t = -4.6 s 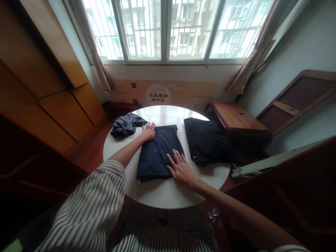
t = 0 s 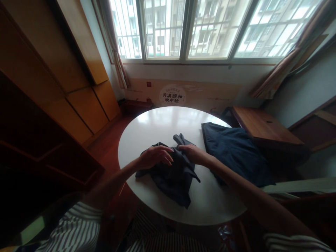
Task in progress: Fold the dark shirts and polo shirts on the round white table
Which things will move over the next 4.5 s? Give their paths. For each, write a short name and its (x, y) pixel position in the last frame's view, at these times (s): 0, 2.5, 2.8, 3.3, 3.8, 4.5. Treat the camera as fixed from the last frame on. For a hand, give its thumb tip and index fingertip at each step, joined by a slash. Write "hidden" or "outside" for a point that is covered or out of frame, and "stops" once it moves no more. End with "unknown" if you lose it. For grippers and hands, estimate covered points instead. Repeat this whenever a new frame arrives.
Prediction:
dark grey polo shirt: (171, 168) (170, 138) (170, 138) (169, 169) (169, 167) (166, 150)
left hand: (166, 155)/(173, 151) (160, 139)/(161, 136) (159, 141)/(161, 143) (155, 128)/(153, 130) (153, 121)/(151, 120) (161, 139)/(161, 133)
right hand: (184, 155)/(177, 153) (171, 168)/(167, 156) (176, 157)/(171, 158) (189, 146)/(188, 147) (187, 126)/(188, 124) (179, 161)/(176, 150)

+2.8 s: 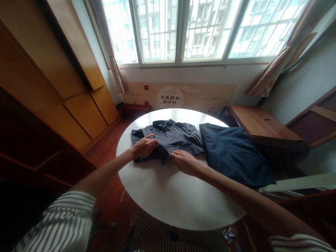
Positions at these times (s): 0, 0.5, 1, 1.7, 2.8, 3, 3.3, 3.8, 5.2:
dark grey polo shirt: (168, 141) (168, 172) (168, 170) (165, 153) (163, 160) (165, 162) (165, 162) (166, 162) (164, 154)
left hand: (157, 145)/(159, 146) (153, 132)/(151, 133) (151, 124)/(149, 123) (159, 141)/(159, 136) (124, 192)/(130, 193) (142, 153)/(144, 153) (149, 131)/(148, 127) (139, 128)/(136, 125) (154, 125)/(152, 121)
right hand: (175, 160)/(170, 161) (187, 148)/(186, 149) (185, 127)/(186, 126) (178, 164)/(175, 153) (215, 208)/(211, 209) (191, 161)/(190, 164) (171, 141)/(170, 136) (186, 130)/(191, 124) (175, 134)/(177, 129)

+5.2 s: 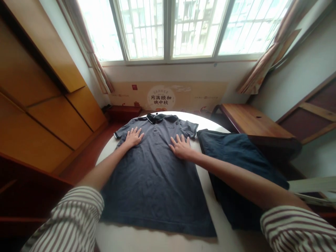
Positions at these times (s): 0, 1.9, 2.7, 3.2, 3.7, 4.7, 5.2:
left hand: (143, 134)/(141, 129) (118, 129)/(116, 135) (137, 140)/(139, 134) (138, 138)/(137, 134) (138, 138)/(137, 134) (137, 138)/(137, 134) (133, 133)/(136, 134)
right hand: (169, 146)/(171, 138) (132, 220)/(129, 195) (132, 218)/(129, 195) (164, 146)/(163, 147) (191, 126)/(197, 127) (173, 132)/(172, 132) (177, 131)/(175, 130)

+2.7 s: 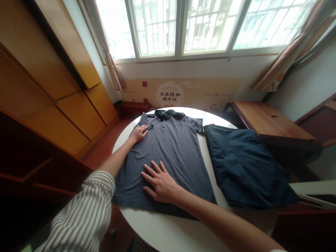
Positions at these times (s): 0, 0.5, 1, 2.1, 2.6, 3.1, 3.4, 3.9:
dark grey polo shirt: (166, 157) (166, 163) (167, 164) (166, 163) (165, 163) (165, 165) stops
left hand: (148, 131)/(149, 127) (148, 130)/(147, 126) (148, 130)/(147, 127) (147, 130)/(147, 127) (144, 125)/(146, 127) (145, 117)/(143, 117) (142, 116)/(142, 116) (143, 112)/(144, 111)
right hand: (144, 190)/(141, 173) (171, 136)/(171, 138) (198, 121)/(205, 123) (180, 126)/(179, 125) (185, 125)/(183, 124) (187, 125)/(186, 123) (190, 125)/(190, 121) (184, 113)/(187, 114)

